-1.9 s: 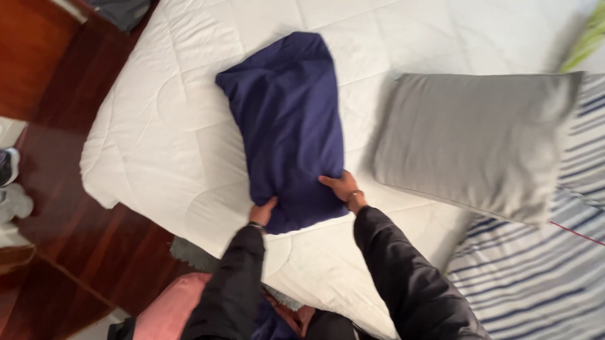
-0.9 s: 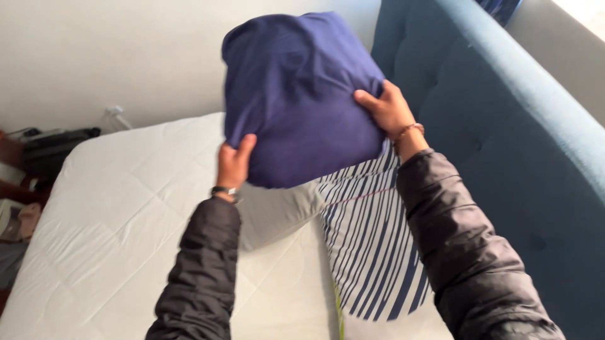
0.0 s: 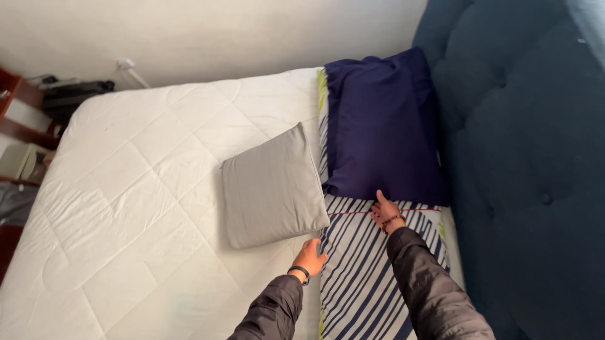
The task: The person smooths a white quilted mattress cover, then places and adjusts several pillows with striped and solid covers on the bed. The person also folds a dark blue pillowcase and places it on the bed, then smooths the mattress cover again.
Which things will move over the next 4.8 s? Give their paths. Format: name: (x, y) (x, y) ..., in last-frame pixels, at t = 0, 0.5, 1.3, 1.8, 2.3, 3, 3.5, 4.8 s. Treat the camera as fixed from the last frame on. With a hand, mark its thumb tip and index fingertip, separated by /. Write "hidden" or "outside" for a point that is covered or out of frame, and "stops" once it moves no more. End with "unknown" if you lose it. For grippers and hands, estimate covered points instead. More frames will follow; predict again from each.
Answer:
navy blue pillow: outside outside outside outside outside outside outside (267, 280)
left hand: (327, 257)/(320, 244) (318, 272)/(311, 259) outside outside outside outside outside outside
right hand: (379, 190)/(381, 201) (348, 195)/(351, 200) outside/(193, 337) outside outside outside outside (251, 332)/(222, 318)

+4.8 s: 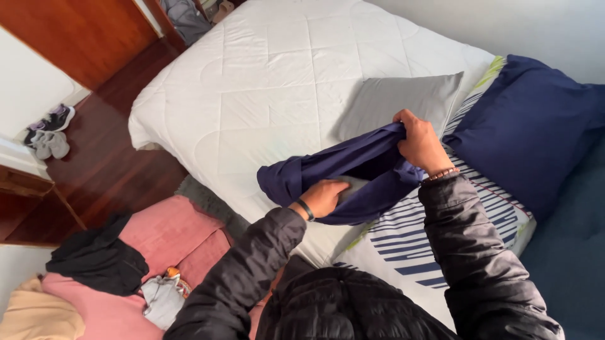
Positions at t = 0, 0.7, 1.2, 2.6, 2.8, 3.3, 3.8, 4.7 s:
navy blue pillow: (345, 175) (348, 164) (341, 155) (350, 162) (351, 160) (371, 168) (395, 158) (495, 269)
left hand: (340, 190)/(351, 184) (352, 167)/(361, 146) (342, 168)/(352, 143) (304, 105)/(291, 102) (303, 99)/(286, 99) (299, 100)/(302, 99) (274, 63)/(272, 73) (350, 94)/(353, 86)
right hand: (404, 141)/(394, 121) (419, 148)/(408, 124) (382, 155)/(390, 136) (422, 168)/(418, 149) (436, 170)/(431, 152) (527, 190)/(492, 182) outside/(599, 198) outside

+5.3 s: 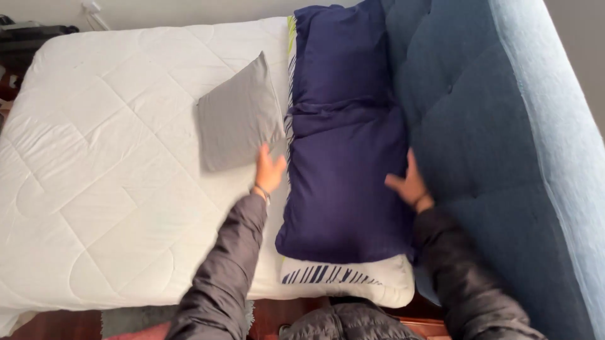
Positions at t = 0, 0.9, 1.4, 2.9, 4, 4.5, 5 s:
navy blue pillow: (345, 184) (351, 189) (362, 205) (346, 188) (344, 198) stops
gray square cushion: (241, 118) (241, 118) (241, 118) (241, 118) (208, 97) (247, 63) (388, 70)
left hand: (284, 156)/(265, 145) (303, 203)/(303, 207) (297, 225)/(296, 212) (301, 227)/(294, 214) (221, 202)/(218, 195) (189, 131)/(198, 131) (329, 136)/(321, 123)
right hand: (386, 177)/(412, 148) (390, 185)/(399, 181) (417, 210)/(429, 200) (393, 225)/(397, 204) (250, 121)/(259, 119) (304, 86)/(305, 79) (433, 94)/(440, 93)

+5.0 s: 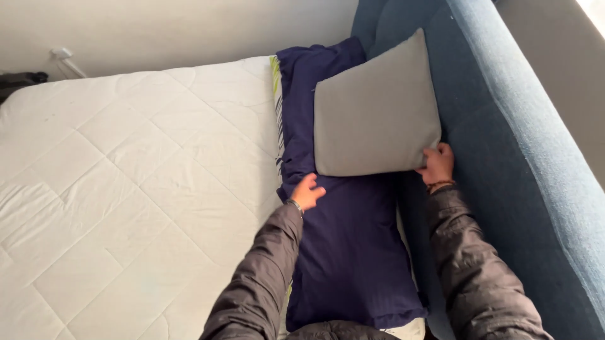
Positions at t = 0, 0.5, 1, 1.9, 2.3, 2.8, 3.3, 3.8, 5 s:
gray square cushion: (376, 118) (377, 109) (375, 108) (354, 127) (354, 127) (354, 127) hidden hidden hidden
left hand: (325, 189)/(315, 175) (303, 213)/(300, 205) (276, 248)/(275, 241) (245, 277)/(241, 267) (156, 314)/(147, 292) outside/(67, 317) (48, 337)/(44, 310) outside/(87, 325) (141, 300)/(141, 284)
right hand: (426, 147)/(433, 145) (431, 138)/(435, 132) (395, 169)/(399, 143) (293, 236)/(296, 213) (191, 273)/(202, 248) (149, 297)/(158, 266) (119, 325)/(138, 296) (141, 337)/(160, 305) (155, 303)/(166, 281)

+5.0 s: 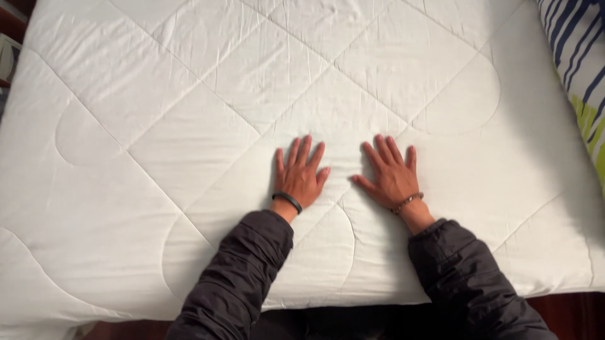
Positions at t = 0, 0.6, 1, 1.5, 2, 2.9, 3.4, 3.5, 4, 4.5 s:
bed with white quilted cover: (302, 94) (302, 94) (302, 109) (308, 112) (306, 126) (309, 97) (310, 98) (309, 100) (308, 96) (304, 95)
left hand: (329, 169)/(323, 144) (352, 286)/(345, 248) (328, 322)/(355, 306) (327, 301)/(351, 274) (328, 311)/(353, 279) (333, 308)/(358, 284) (334, 311)/(359, 288) (333, 310)/(359, 287) (334, 319)/(358, 294) (335, 319)/(357, 295)
right hand: (352, 177)/(364, 144) (367, 288)/(376, 238) (390, 309)/(383, 291) (385, 302)/(379, 264) (383, 304)/(379, 263) (387, 309)/(383, 273) (388, 312)/(384, 276) (388, 312)/(383, 277) (386, 315)/(384, 279) (389, 322)/(386, 286)

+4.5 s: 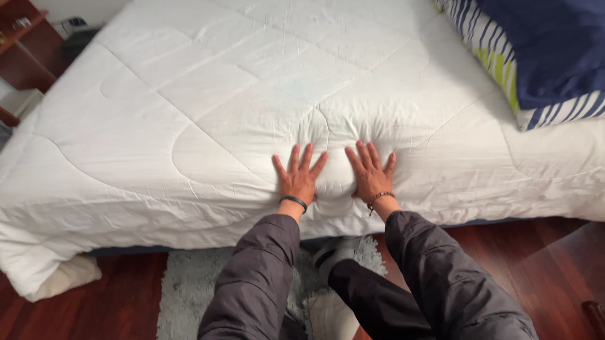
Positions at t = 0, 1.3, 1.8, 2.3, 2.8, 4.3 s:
bed with white quilted cover: (293, 80) (274, 80) stops
left hand: (309, 198)/(326, 155) (300, 236)/(309, 195) (316, 88)/(313, 53) (305, 2)/outside outside unknown
right hand: (356, 199)/(348, 148) (362, 247)/(378, 190) (341, 57)/(359, 15) outside outside unknown

